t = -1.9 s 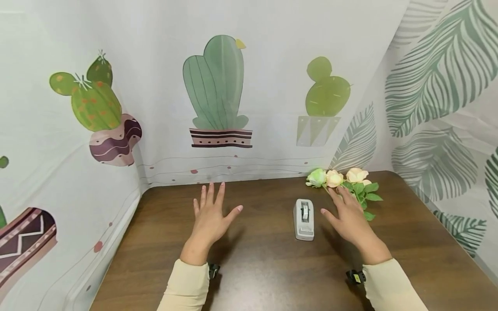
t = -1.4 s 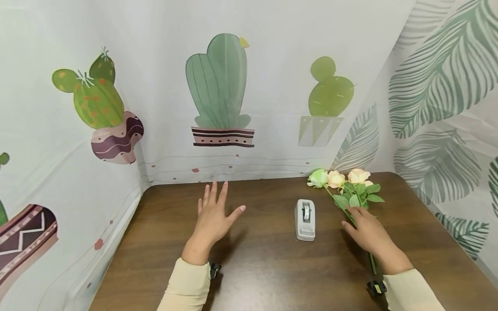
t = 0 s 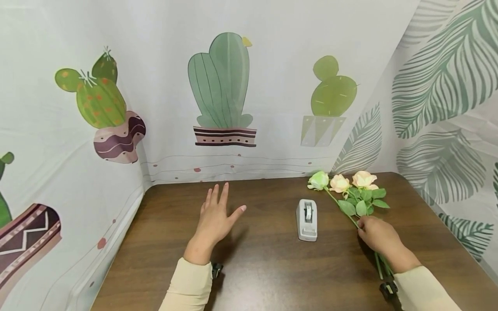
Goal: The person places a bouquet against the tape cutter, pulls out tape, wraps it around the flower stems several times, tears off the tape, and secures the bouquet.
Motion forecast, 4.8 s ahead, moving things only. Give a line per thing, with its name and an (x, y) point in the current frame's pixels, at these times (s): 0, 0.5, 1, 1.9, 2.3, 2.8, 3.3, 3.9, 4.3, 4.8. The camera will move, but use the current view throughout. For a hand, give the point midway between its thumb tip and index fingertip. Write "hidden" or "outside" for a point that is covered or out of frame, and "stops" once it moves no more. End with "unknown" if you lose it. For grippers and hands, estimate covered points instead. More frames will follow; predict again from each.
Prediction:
pale green rose: (346, 213) (349, 209) (353, 205) (333, 205) (313, 206) (288, 208) (276, 211) (271, 213) stops
left hand: (230, 194) (230, 194) (237, 193) (259, 207) (266, 212) (268, 210) (268, 208) (268, 211) stops
right hand: (353, 229) (355, 225) (353, 220) (330, 218) (313, 224) (291, 229) (281, 231) (275, 232) (273, 233) (280, 227)

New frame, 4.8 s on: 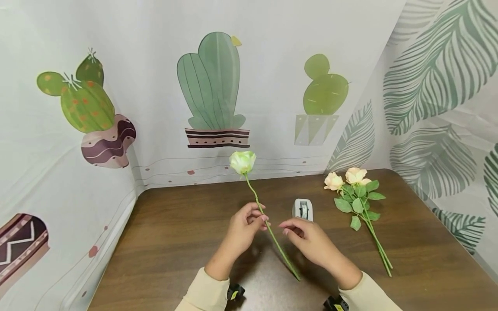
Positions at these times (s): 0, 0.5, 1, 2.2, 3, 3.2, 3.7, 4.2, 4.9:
right hand: (276, 228) (301, 217) (327, 213) (362, 224) (366, 232) (367, 233) (368, 231) (368, 229) (362, 225)

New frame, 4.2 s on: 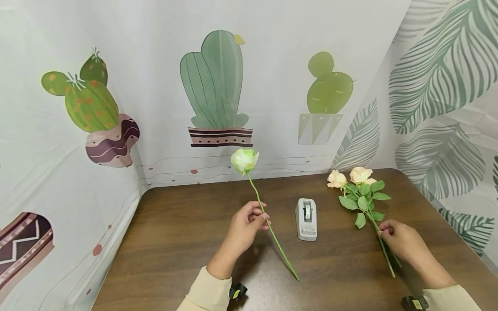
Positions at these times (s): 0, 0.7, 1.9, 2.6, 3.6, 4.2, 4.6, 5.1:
peach rose with leaves: (365, 213) (362, 208) (322, 199) (296, 200) (274, 209) (273, 211) (272, 214) (272, 215)
right hand: (372, 230) (366, 226) (328, 218) (301, 222) (280, 231) (279, 232) stops

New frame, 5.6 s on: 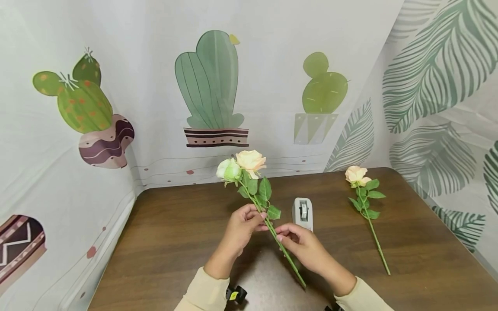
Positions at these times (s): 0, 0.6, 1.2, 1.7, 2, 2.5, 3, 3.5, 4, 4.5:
pale green rose: (263, 216) (252, 208) stops
peach rose with leaves: (266, 215) (257, 208) stops
left hand: (261, 214) (252, 207) (250, 206) stops
right hand: (271, 234) (278, 226) (301, 212) (324, 211) (340, 214) (355, 221) (359, 229) (367, 234) (369, 234) (365, 230)

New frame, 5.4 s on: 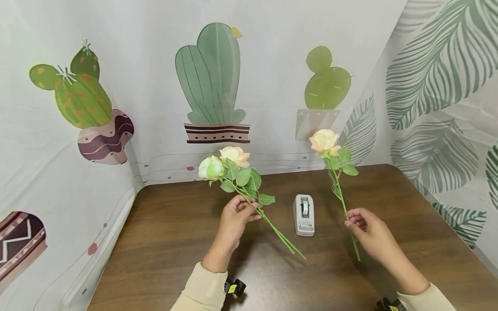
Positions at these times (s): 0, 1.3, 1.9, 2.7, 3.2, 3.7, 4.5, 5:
peach rose with leaves: (341, 192) (285, 192) (269, 196) (258, 196) (261, 199) (262, 199) (261, 199) (259, 203)
right hand: (340, 218) (290, 221) (276, 221) (272, 221) (275, 221) (277, 221) (276, 223) (274, 227)

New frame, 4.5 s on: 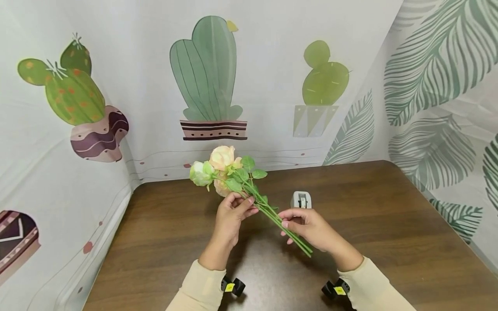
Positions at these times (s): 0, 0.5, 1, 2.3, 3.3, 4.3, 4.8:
pale green rose: (249, 200) (250, 202) (249, 200) (245, 205) (237, 229) (235, 228) (232, 231)
peach rose with leaves: (255, 206) (256, 207) (255, 207) (251, 209) (248, 231) (244, 227) (241, 230)
peach rose with leaves: (258, 197) (256, 200) (255, 202) (251, 203) (243, 223) (242, 222) (239, 224)
left hand: (245, 199) (246, 197) (245, 196) (272, 221) (273, 229) (266, 218) (267, 220)
right hand: (274, 221) (272, 224) (269, 226) (272, 229) (275, 231) (289, 212) (288, 211)

